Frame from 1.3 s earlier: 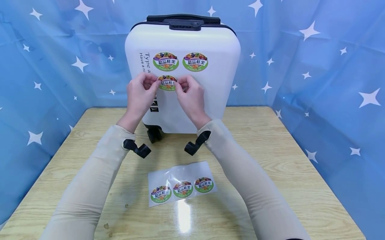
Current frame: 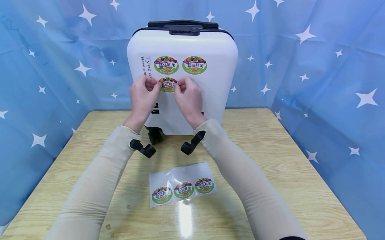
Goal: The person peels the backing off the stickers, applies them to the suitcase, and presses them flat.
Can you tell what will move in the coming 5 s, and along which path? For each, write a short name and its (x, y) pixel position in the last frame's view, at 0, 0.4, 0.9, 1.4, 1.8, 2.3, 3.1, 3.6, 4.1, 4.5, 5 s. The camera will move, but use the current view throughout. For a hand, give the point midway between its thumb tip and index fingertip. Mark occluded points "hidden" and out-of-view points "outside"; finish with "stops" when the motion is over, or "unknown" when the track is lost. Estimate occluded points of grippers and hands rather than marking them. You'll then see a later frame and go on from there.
left hand: (163, 82) (161, 85) (159, 90) (168, 82) (166, 83) (164, 90) (168, 97) (172, 87) (172, 95) (174, 100) (178, 112)
right hand: (180, 84) (181, 85) (183, 91) (179, 86) (181, 87) (182, 94) (180, 97) (184, 101) (187, 107) (190, 109) (190, 111)

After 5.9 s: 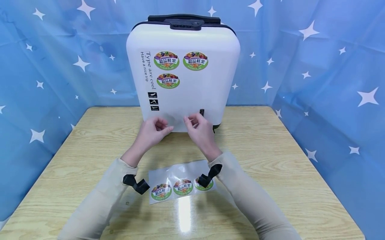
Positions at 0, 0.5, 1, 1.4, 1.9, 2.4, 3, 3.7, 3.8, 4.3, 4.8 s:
oval fruit sticker: (161, 192) (161, 192) (161, 192) (161, 192) (161, 192) (161, 192) (162, 188) (169, 184) (169, 183) (171, 173) (175, 167)
white sticker backing sheet: (182, 181) (182, 181) (182, 181) (182, 181) (182, 181) (182, 181) (183, 180) (187, 175) (187, 175) (189, 167) (189, 162)
left hand: (175, 127) (175, 142) (171, 150) (167, 163) (159, 176) (159, 185) (161, 177) (167, 174) (168, 173) (173, 162) (179, 158)
right hand: (190, 119) (190, 131) (190, 145) (183, 159) (180, 177) (177, 188) (176, 185) (179, 178) (179, 178) (175, 170) (178, 168)

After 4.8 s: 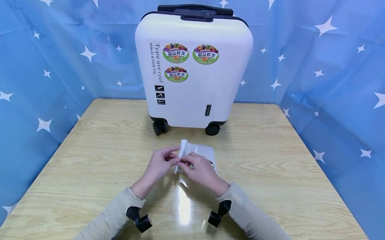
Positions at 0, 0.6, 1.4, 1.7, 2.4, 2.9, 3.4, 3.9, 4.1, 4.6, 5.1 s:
oval fruit sticker: (180, 163) (184, 161) (188, 158) (189, 159) (190, 157) (191, 153) (192, 150) (192, 147) (191, 145) (189, 142) (187, 140)
white sticker backing sheet: (195, 159) (198, 155) (200, 152) (197, 150) (192, 148) (188, 152) (186, 157) stops
left hand: (184, 154) (188, 154) (183, 152) (179, 151) (172, 150) (166, 151) (164, 153) (171, 150) (176, 148) (186, 142) (189, 141)
right hand: (183, 164) (187, 163) (195, 162) (197, 161) (201, 158) (204, 157) (206, 154) (206, 151) (205, 149) (202, 146) (200, 145)

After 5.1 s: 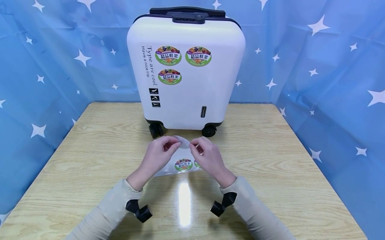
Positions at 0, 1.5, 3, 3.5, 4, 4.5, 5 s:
oval fruit sticker: (182, 143) (186, 141) (187, 149) (188, 144) (190, 137) (191, 131) (192, 122)
left hand: (184, 143) (184, 144) (183, 148) (184, 144) (185, 137) (188, 130) (189, 122)
right hand: (195, 146) (192, 149) (199, 148) (201, 143) (202, 137) (205, 131) (205, 124)

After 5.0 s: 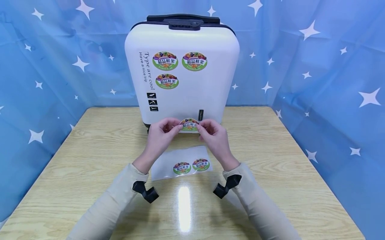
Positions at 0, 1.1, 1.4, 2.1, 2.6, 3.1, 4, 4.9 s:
oval fruit sticker: (189, 125) (192, 113) (192, 110) (192, 102) (193, 94) (194, 88) (194, 80) (194, 80)
left hand: (186, 125) (189, 113) (190, 109) (190, 99) (190, 90) (191, 85) (191, 77) (190, 78)
right hand: (202, 126) (204, 115) (205, 112) (205, 103) (206, 96) (206, 89) (207, 81) (208, 81)

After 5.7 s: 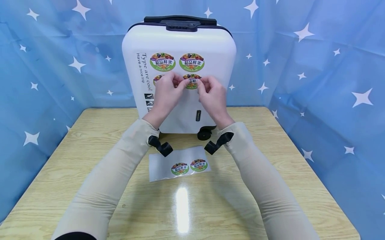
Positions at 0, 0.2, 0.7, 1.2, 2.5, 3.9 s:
left hand: (191, 80) (192, 77) (192, 82) (193, 91) (195, 91) (192, 110)
right hand: (202, 81) (200, 78) (201, 80) (201, 90) (201, 89) (203, 108)

